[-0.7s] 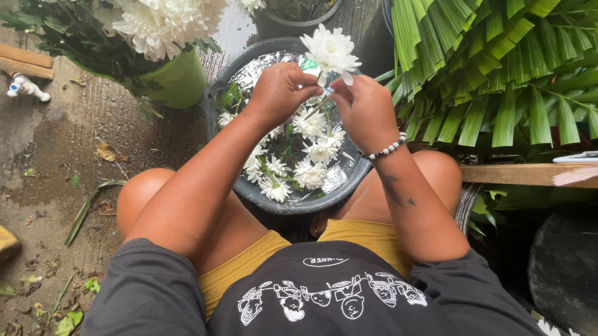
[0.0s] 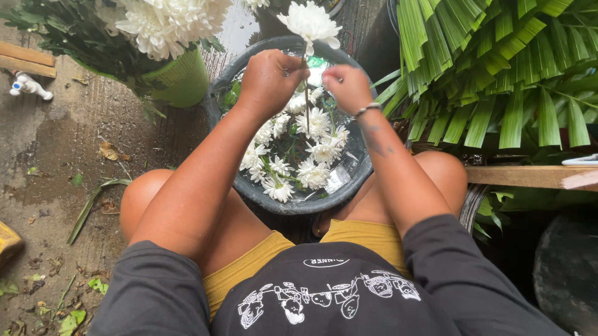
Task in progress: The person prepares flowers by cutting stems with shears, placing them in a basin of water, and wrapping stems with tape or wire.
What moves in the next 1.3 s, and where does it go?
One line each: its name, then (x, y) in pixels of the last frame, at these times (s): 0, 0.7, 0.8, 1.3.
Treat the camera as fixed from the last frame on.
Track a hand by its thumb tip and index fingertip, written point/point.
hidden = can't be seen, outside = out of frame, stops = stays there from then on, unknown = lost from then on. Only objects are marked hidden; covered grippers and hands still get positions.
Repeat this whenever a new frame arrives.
white chrysanthemum with long stem: (308, 42) (274, 21) stops
left hand: (309, 70)/(305, 65) (296, 49)/(289, 43) (295, 44)/(289, 38) (293, 45)/(291, 37)
right hand: (323, 80)/(320, 80) (338, 85)/(330, 84) (327, 93)/(322, 82) (307, 106)/(303, 92)

